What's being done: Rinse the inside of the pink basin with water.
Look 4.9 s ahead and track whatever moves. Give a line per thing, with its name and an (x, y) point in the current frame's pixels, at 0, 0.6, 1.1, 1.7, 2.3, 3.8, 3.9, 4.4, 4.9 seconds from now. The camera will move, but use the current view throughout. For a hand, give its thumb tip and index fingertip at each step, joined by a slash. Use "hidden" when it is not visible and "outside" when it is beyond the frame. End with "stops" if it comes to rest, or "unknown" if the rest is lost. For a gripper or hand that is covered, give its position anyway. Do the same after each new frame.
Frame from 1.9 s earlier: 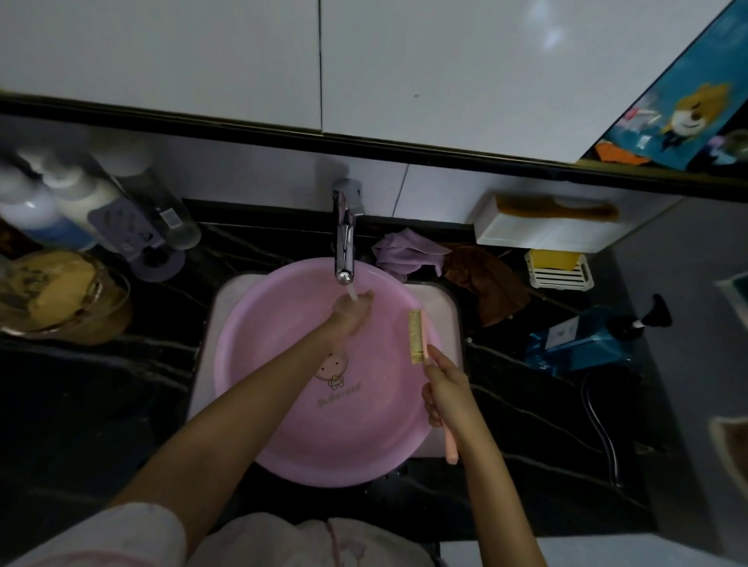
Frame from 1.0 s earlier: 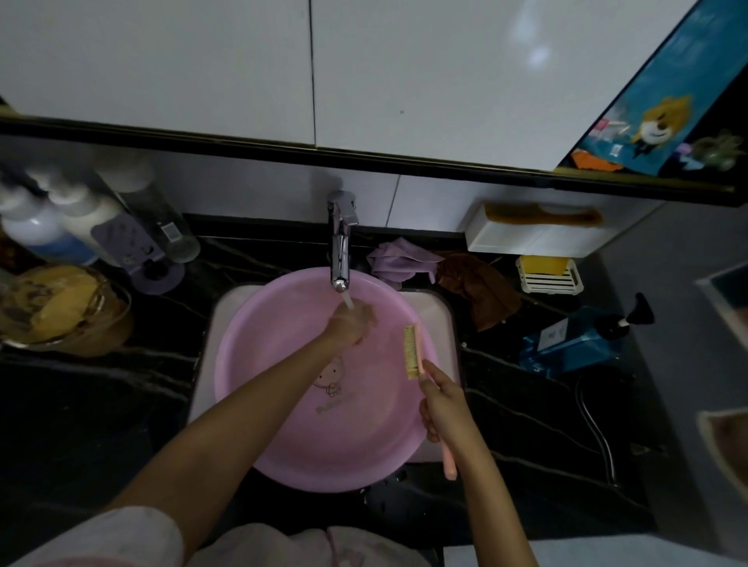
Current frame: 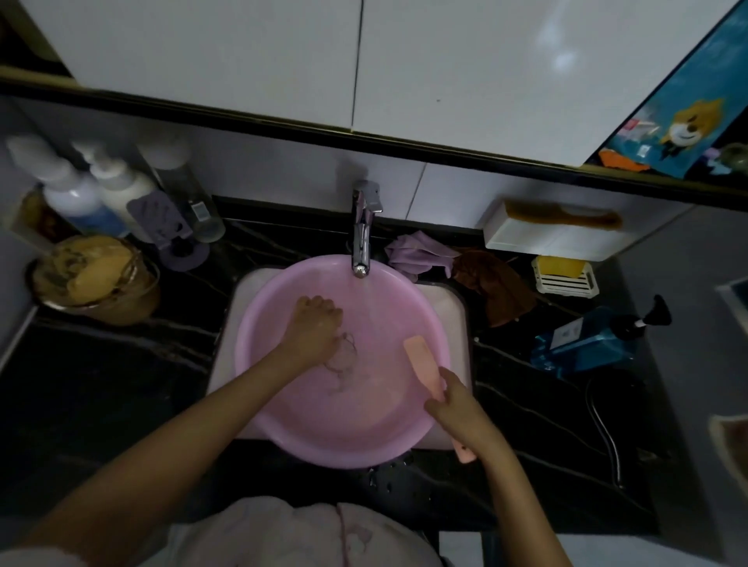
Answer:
pink-handled scrub brush: (438, 392) (414, 325) (424, 342) (402, 411) (433, 391) (425, 312) (429, 333) (411, 378) (330, 354)
left hand: (332, 344)/(330, 327) (257, 316)/(268, 276) (263, 311)/(281, 271) (262, 311)/(276, 271) (262, 310)/(280, 268) (262, 309)/(275, 267) (260, 313)/(274, 274) (255, 328)/(266, 288) (255, 333)/(269, 298)
right hand: (425, 401)/(434, 367) (426, 334)/(406, 314) (433, 341)/(423, 329) (414, 409)/(397, 397) (457, 389)/(425, 388) (428, 309)/(424, 307) (431, 330)/(427, 325) (416, 378)/(415, 385) (339, 362)/(335, 359)

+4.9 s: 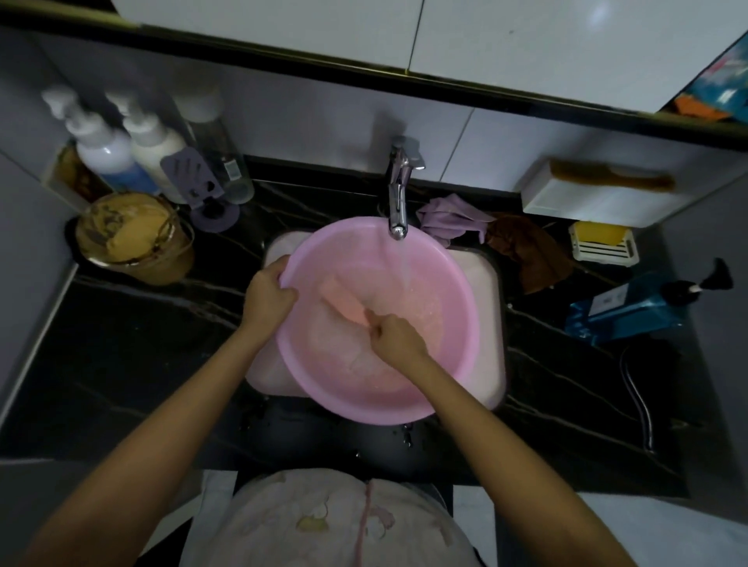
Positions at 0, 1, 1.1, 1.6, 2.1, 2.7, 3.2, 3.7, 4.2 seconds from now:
pink-handled scrub brush: (365, 317) (377, 378) (411, 389) (461, 316) (410, 407) (447, 356) (356, 321) (463, 297) (470, 263)
right hand: (375, 324)/(368, 322) (388, 377)/(376, 374) (418, 386)/(415, 394) (474, 324)/(470, 318) (420, 408)/(417, 415) (460, 368)/(461, 365) (366, 332)/(361, 319) (478, 292)/(470, 287) (497, 259)/(486, 251)

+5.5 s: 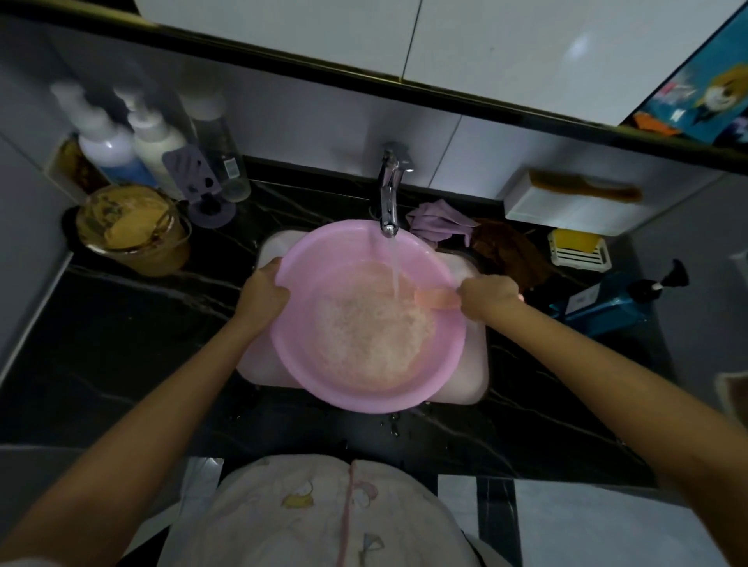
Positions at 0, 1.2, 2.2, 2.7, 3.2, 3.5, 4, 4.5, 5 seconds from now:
pink plastic basin: (368, 316) (368, 315) (369, 315) (367, 315) (392, 316) (412, 317) (437, 310) (456, 285) (444, 304)
pink-handled scrub brush: (460, 299) (450, 276) (430, 348) (452, 333) (495, 285) (523, 258) (512, 222) (456, 211) (535, 219)
left hand: (281, 288)/(293, 265) (286, 285)/(294, 264) (285, 291)/(274, 254) (286, 278)/(279, 260) (296, 269)/(304, 289) (308, 278)/(322, 302) (314, 281)/(336, 301) (322, 285)/(342, 303) (364, 323)/(356, 314)
right hand: (472, 295)/(468, 292) (466, 265)/(467, 268) (429, 371)/(442, 376) (449, 346)/(459, 343) (480, 316)/(482, 314) (488, 306)/(487, 295) (494, 272)/(499, 264) (480, 243)/(488, 230) (513, 275)/(513, 270)

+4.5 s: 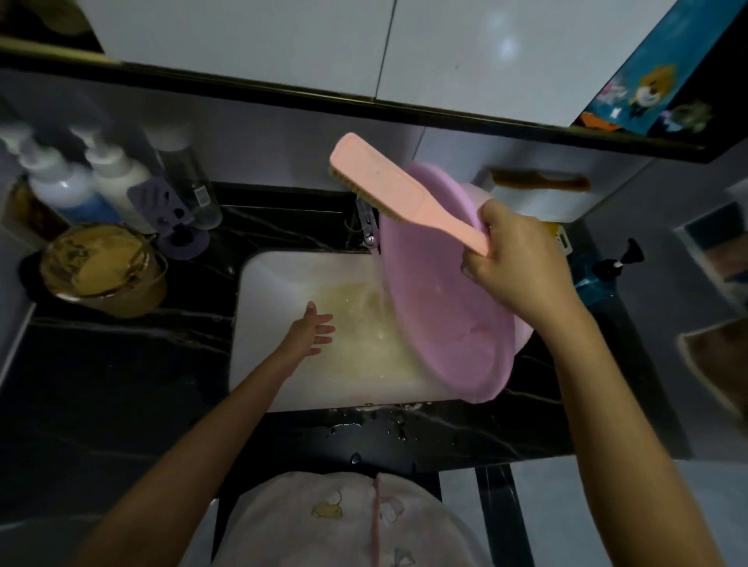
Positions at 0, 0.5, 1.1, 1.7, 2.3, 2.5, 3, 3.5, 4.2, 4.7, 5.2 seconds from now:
pink plastic basin: (450, 286) (435, 305) (373, 326) (359, 323) (359, 319) (357, 320) (353, 319) (353, 316) (348, 317) (350, 320) (349, 323)
pink-handled scrub brush: (442, 217) (512, 216) (461, 311) (414, 279) (423, 298) (423, 335) (335, 364) (336, 406) (439, 365) (415, 329) (425, 330)
left hand: (311, 301)/(332, 316) (358, 334)/(347, 326) (290, 310)/(295, 296) (282, 285)/(289, 257) (282, 280)/(290, 250) (278, 283)/(287, 251) (274, 289)/(282, 256) (273, 290)/(281, 258) (271, 288)/(282, 255) (271, 290)/(279, 256) (270, 291)/(280, 245)
right hand: (468, 245)/(473, 232) (500, 270)/(497, 265) (462, 319)/(469, 301) (423, 277)/(395, 272) (427, 298)/(419, 292) (431, 338)/(424, 338) (335, 358)/(318, 347) (336, 402)/(322, 401) (442, 367)/(425, 356) (420, 334)/(411, 324) (432, 325)/(422, 326)

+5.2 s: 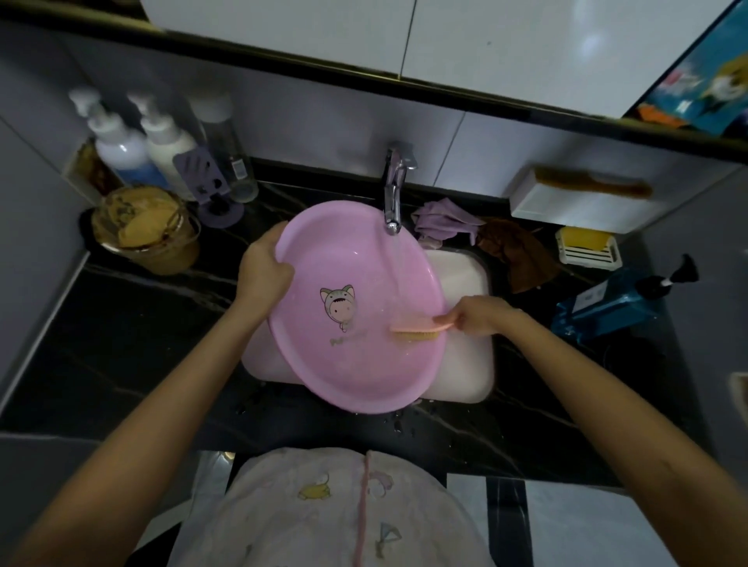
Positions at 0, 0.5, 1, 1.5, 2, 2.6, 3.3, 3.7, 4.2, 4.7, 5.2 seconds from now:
pink plastic basin: (358, 306) (358, 308) (359, 308) (358, 307) (358, 309) (410, 323) (482, 290) (457, 277) (431, 308) (443, 306) (448, 309)
pink-handled scrub brush: (439, 327) (425, 238) (445, 279) (394, 381) (472, 319) (550, 296) (538, 207) (501, 194) (555, 261) (547, 272) (552, 249)
left hand: (285, 264)/(299, 222) (287, 264)/(302, 222) (287, 263)/(300, 222) (284, 268)/(299, 226) (281, 280)/(288, 240) (320, 305)/(331, 284) (360, 313)/(366, 309) (376, 308)/(380, 303) (347, 325)/(341, 299) (404, 302)/(417, 273) (402, 337)/(410, 299)
right hand: (447, 323)/(437, 323) (435, 246)/(412, 233) (456, 282)/(428, 271) (401, 387)/(388, 370) (449, 338)/(469, 332) (515, 310)/(516, 300) (525, 253)/(531, 200) (501, 247)/(499, 192) (516, 291)/(521, 265) (524, 297)/(538, 268) (522, 284)/(528, 262)

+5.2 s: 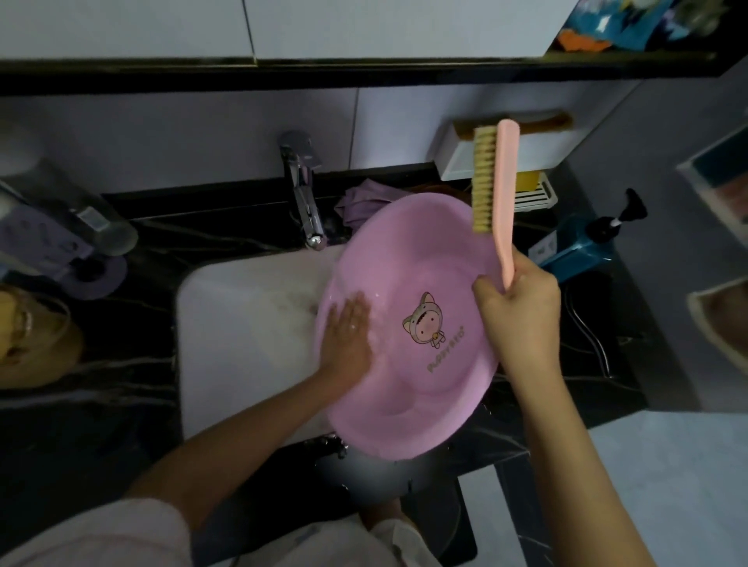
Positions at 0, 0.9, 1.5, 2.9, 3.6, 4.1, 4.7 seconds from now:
pink plastic basin: (409, 325) (410, 327) (423, 328) (426, 326) (403, 324) (404, 314) (439, 325)
pink-handled scrub brush: (503, 228) (484, 239) (525, 239) (519, 232) (473, 227) (499, 238) (552, 238)
left hand: (366, 347)/(363, 303) (350, 320)/(343, 313) (349, 325)/(336, 306) (351, 319)/(342, 311) (358, 317)/(340, 303) (381, 318)/(361, 290) (363, 311)/(347, 302)
right hand: (481, 277)/(481, 248) (472, 285)/(479, 256) (502, 241)/(504, 272) (485, 250)/(493, 251) (442, 273)/(455, 243) (450, 282)/(461, 258) (511, 257)/(514, 262)

